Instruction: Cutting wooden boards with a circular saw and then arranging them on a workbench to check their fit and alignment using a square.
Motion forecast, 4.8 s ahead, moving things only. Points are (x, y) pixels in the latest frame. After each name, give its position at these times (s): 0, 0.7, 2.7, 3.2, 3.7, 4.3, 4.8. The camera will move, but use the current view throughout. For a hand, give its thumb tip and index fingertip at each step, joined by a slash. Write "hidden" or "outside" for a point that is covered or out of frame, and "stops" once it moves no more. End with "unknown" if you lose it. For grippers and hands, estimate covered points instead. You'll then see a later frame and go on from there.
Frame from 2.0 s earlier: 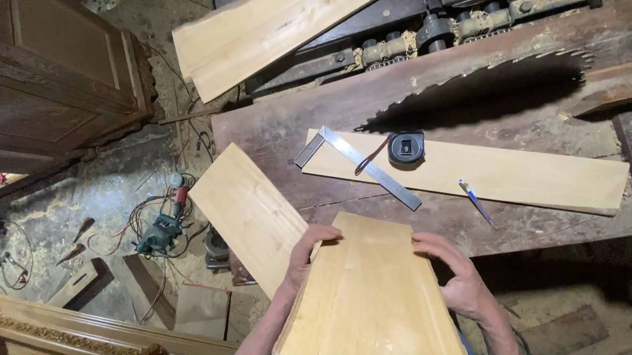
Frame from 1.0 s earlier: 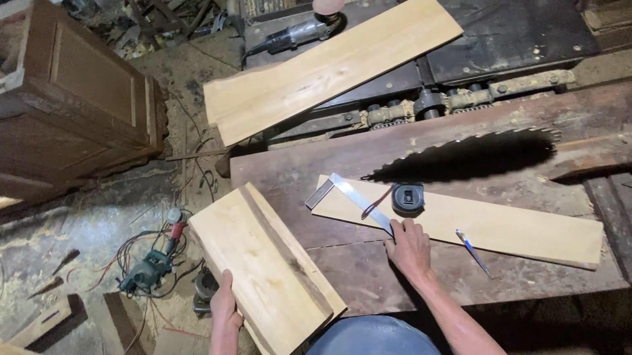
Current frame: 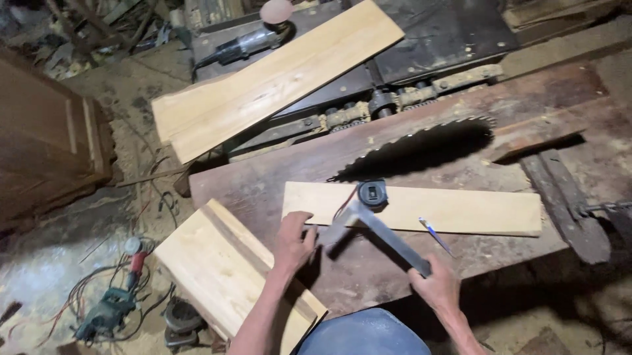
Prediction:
metal try square: (380, 230) (457, 219) hidden hidden (439, 217) (356, 228) (383, 202)
black tape measure: (372, 193) (390, 254) hidden hidden (475, 205) stops
blue pen: (436, 237) hidden hidden hidden (435, 242) (393, 232) (417, 213)
long narrow wooden board: (413, 209) (421, 207) (282, 69) (280, 65) (288, 63) stops
long wide wooden plank: (279, 81) (279, 81) (283, 89) (282, 87) (293, 83) stops
short board with knotted bark edge: (232, 276) (232, 276) (232, 276) (232, 276) (241, 283) (247, 284) (248, 279)
left hand: (313, 228)/(313, 217) (388, 272)/(392, 237) (281, 104)/(275, 83) (280, 97)/(271, 79) (226, 230)/(209, 219) (224, 285)/(188, 287) (226, 282)/(191, 285)
right hand: (414, 272)/(418, 259) (456, 260)/(458, 266) unknown

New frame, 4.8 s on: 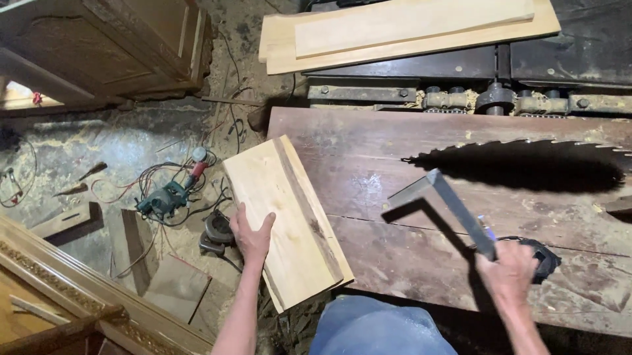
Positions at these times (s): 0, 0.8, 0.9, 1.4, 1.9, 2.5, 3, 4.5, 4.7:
metal try square: (454, 205) (525, 227) (523, 226) (526, 235) stops
blue pen: (488, 231) (553, 260) stops
short board with knotted bark edge: (283, 223) (285, 223) (286, 223) (288, 226) (284, 224) (395, 221) (366, 228) (290, 229) (290, 229)
short board with bark edges: hidden hidden hidden hidden hidden hidden (424, 211) (424, 211) (396, 225)
left hand: (272, 215)/(242, 204) (272, 215)/(243, 203) (272, 215)/(243, 203) (270, 214)/(246, 203) (239, 164)/(242, 162) (332, 168)/(331, 161) (287, 184)/(297, 180) (310, 171)/(314, 160) (330, 171)/(330, 162)
right hand: (483, 249)/(496, 260) (530, 267)/(560, 270) (533, 267)/(561, 266) (417, 296)/(418, 295) (306, 288)/(311, 282) (441, 292)/(442, 289) (410, 316)/(426, 309) (399, 315)/(413, 326) (404, 305)/(419, 316)

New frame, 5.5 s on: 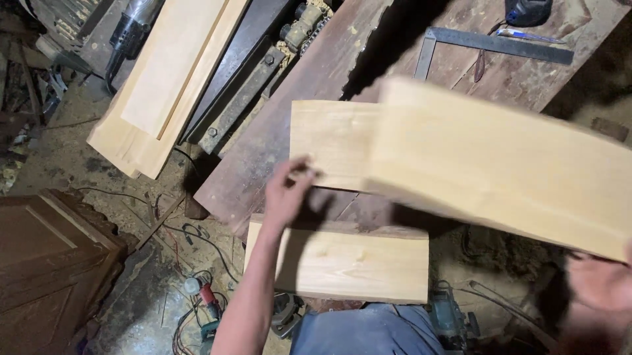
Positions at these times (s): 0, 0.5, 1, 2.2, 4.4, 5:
short board with bark edges: (504, 168) (554, 150) (499, 133) (444, 180) stops
short straight-edged pale board: (336, 143) (386, 156) (354, 218) (343, 296) outside (317, 334)
left hand: (307, 172)/(304, 158) (303, 162)/(296, 160) (259, 232)/(260, 214) (255, 305)/(257, 288) (214, 288)/(232, 285) (183, 279)/(220, 260)
right hand: (606, 239)/(591, 233) outside (586, 197)/(576, 179) (440, 274)/(446, 263) outside outside/(381, 337)

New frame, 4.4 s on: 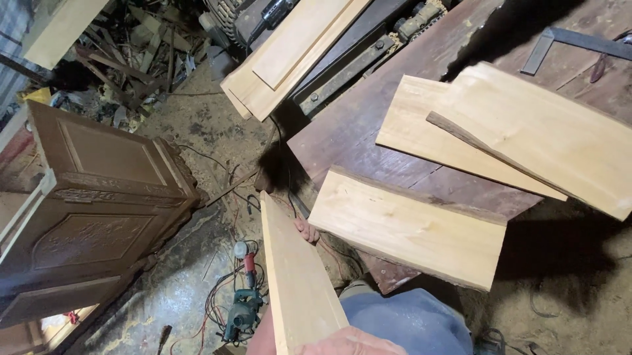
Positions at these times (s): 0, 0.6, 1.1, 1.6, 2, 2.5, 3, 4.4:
short straight-edged pale board: (296, 281) (381, 255) (364, 265) (366, 261) (397, 258) (406, 211) (409, 211) (403, 213)
left hand: (286, 214)/(300, 218) (264, 197)/(296, 193) (266, 196)/(311, 195) (268, 195)/(313, 194) (255, 201)/(309, 198) (311, 205)/(307, 177) (329, 202)/(324, 187) (324, 206)/(317, 190)
right hand: outside/(337, 341) (469, 229)/(469, 214) (447, 261)/(451, 239) (442, 262)/(446, 239) (528, 228)/(510, 222) (515, 207)/(517, 193) (512, 203)/(524, 193) (505, 210)/(519, 201)

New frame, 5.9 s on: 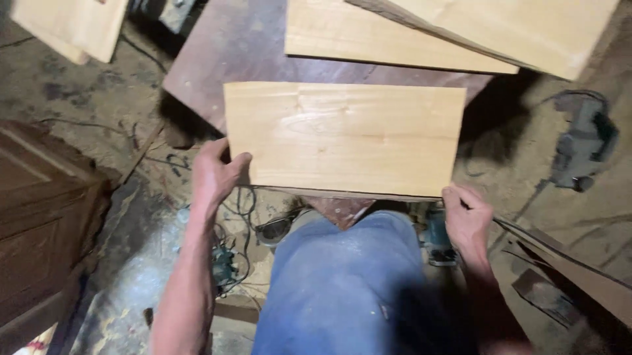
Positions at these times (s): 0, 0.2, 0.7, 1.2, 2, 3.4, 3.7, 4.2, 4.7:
short straight-edged pale board: (344, 138) (341, 138) (342, 137) (343, 138) (344, 140) (341, 138) (344, 142) (337, 142) (340, 122)
left hand: (250, 156)/(236, 142) (249, 159)/(234, 142) (245, 157)/(231, 141) (246, 157)/(232, 141) (245, 159)/(227, 141) (244, 160)/(228, 141) (257, 158)/(243, 129) (336, 166)/(361, 138) (366, 146)/(361, 137)
right hand: (444, 191)/(446, 185) (442, 199)/(448, 187) (436, 200)/(447, 188) (436, 200)/(446, 187) (436, 197)/(445, 186) (434, 197)/(444, 186) (434, 196)/(441, 183) (554, 77)/(551, 62) outside

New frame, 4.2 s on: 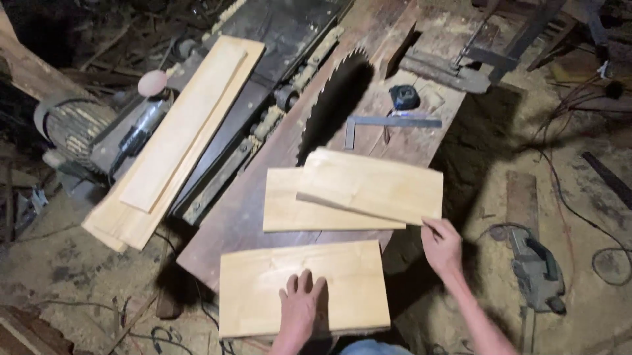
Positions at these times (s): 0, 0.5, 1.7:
blue pen: (409, 114) (409, 114) (354, 345)
short straight-edged pale board: (303, 288) (304, 272) (306, 288)
left hand: (304, 308)/(320, 282) (326, 289)/(321, 282) (311, 303)/(323, 280)
right hand: (426, 229)/(421, 220) (424, 125)/(423, 125) (347, 345)/(341, 341)

